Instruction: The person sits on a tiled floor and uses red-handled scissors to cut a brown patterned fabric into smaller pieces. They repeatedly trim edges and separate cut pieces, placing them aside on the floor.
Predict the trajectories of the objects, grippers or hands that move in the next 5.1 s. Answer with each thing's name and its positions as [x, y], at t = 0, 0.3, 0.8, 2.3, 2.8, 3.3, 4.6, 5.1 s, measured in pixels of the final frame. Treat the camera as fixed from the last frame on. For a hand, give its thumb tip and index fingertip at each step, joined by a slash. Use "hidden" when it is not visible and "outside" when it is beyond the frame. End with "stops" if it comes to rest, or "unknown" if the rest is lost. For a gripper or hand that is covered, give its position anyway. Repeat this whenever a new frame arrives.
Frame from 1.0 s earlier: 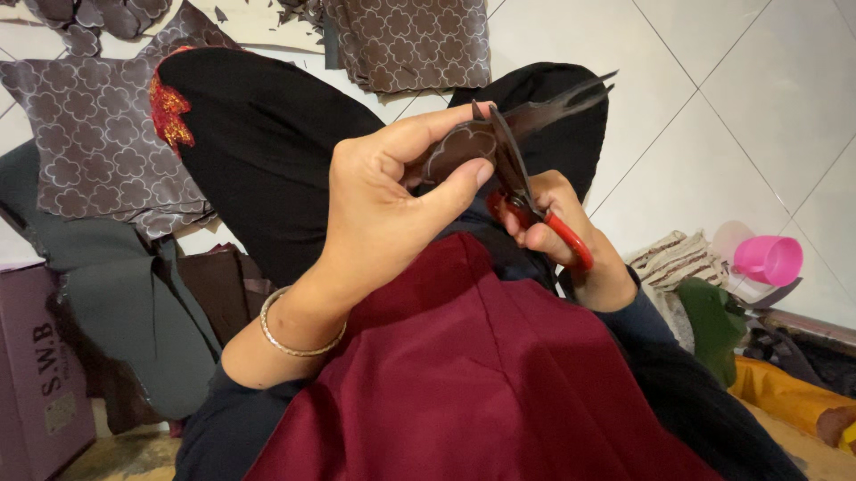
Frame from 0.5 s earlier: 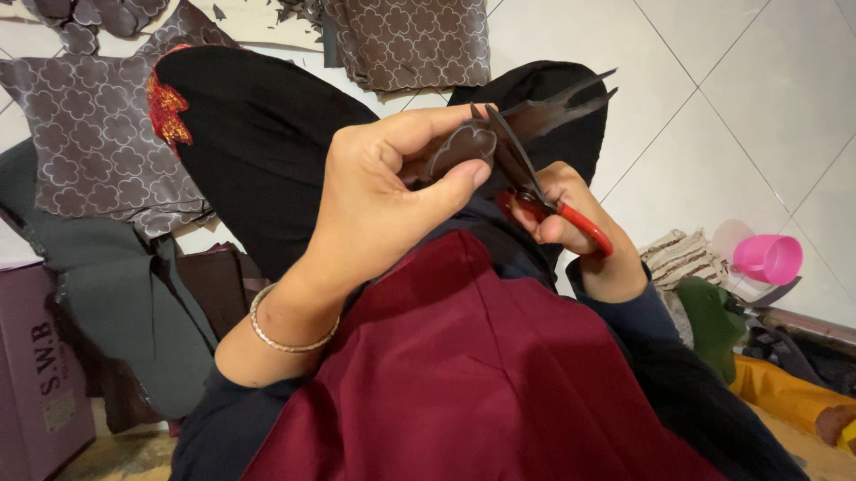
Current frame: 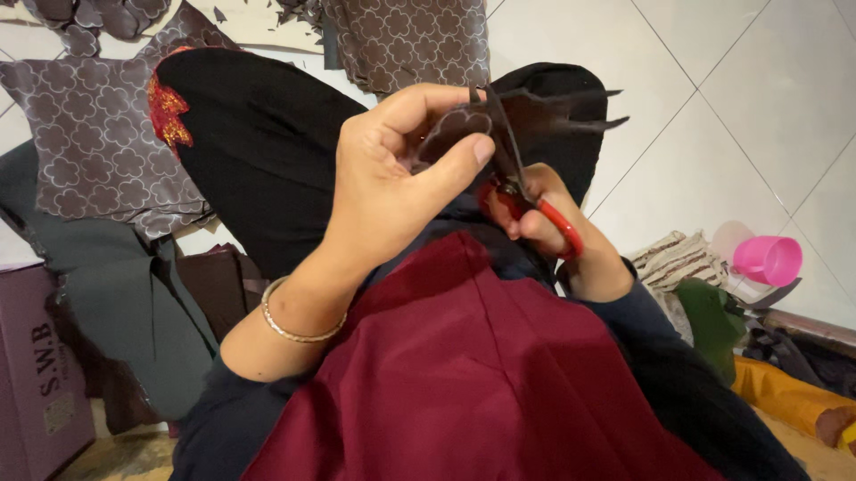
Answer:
red-handled scissors: [516, 187] [513, 186] [514, 182] [511, 181] [536, 141] [567, 104] [537, 128] [509, 197]
brown flower-shaped fabric piece: [455, 132] [447, 136] [444, 129] [427, 118] [430, 104] [487, 144] [447, 137] [445, 142]
jagged brown fabric offcut: [546, 115] [542, 123] [539, 118] hidden [456, 190] stops
left hand: [480, 142]/[484, 103] [475, 150]/[480, 113] [476, 145]/[478, 103] [456, 136]/[464, 112] [455, 110]/[451, 92] [474, 136]/[471, 130] [448, 123]/[451, 104] [463, 141]/[443, 75]
right hand: [537, 229]/[513, 223] [533, 228]/[510, 219] [530, 221]/[513, 217] [526, 210]/[511, 219] [517, 180]/[497, 173] [507, 136]/[508, 127] [488, 164]/[491, 155] [503, 227]/[500, 222]

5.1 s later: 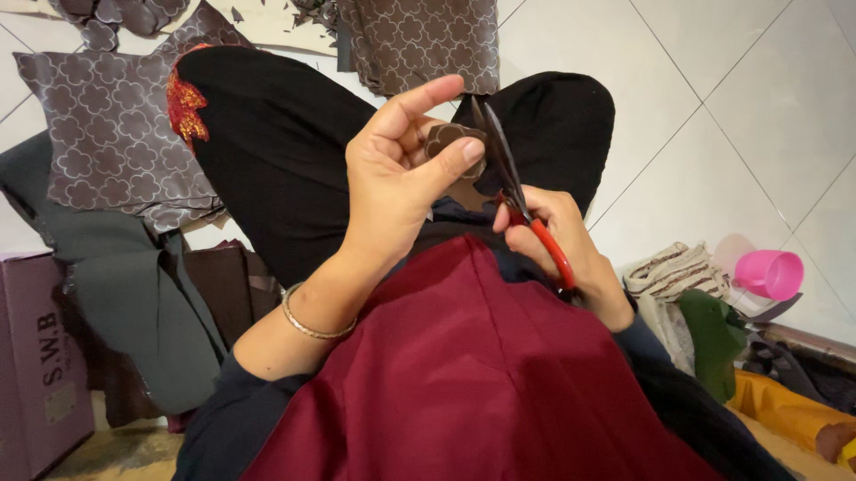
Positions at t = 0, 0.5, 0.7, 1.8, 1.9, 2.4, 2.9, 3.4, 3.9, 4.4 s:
red-handled scissors: [515, 203] [517, 207] [517, 207] [564, 166] [572, 162] [555, 171] [534, 176] [512, 217] stops
brown flower-shaped fabric piece: [455, 147] [458, 152] [458, 152] [505, 178] [509, 174] [488, 170] [465, 142] [436, 128] [438, 129] [442, 136]
left hand: [473, 146]/[455, 81] [478, 156]/[449, 69] [478, 156]/[447, 71] [500, 182]/[505, 152] [500, 172]/[499, 157] [491, 154]/[492, 137] [475, 147]/[477, 127] [457, 134]/[453, 99] [457, 137]/[448, 97] [463, 144]/[454, 101]
right hand: [509, 232]/[506, 227] [514, 248]/[513, 241] [514, 248]/[516, 244] [519, 187]/[512, 184] [521, 183]/[513, 179] [511, 195]/[510, 196] [506, 204]/[504, 197] [495, 253]/[505, 241] [497, 252]/[508, 244] [499, 258]/[509, 250]

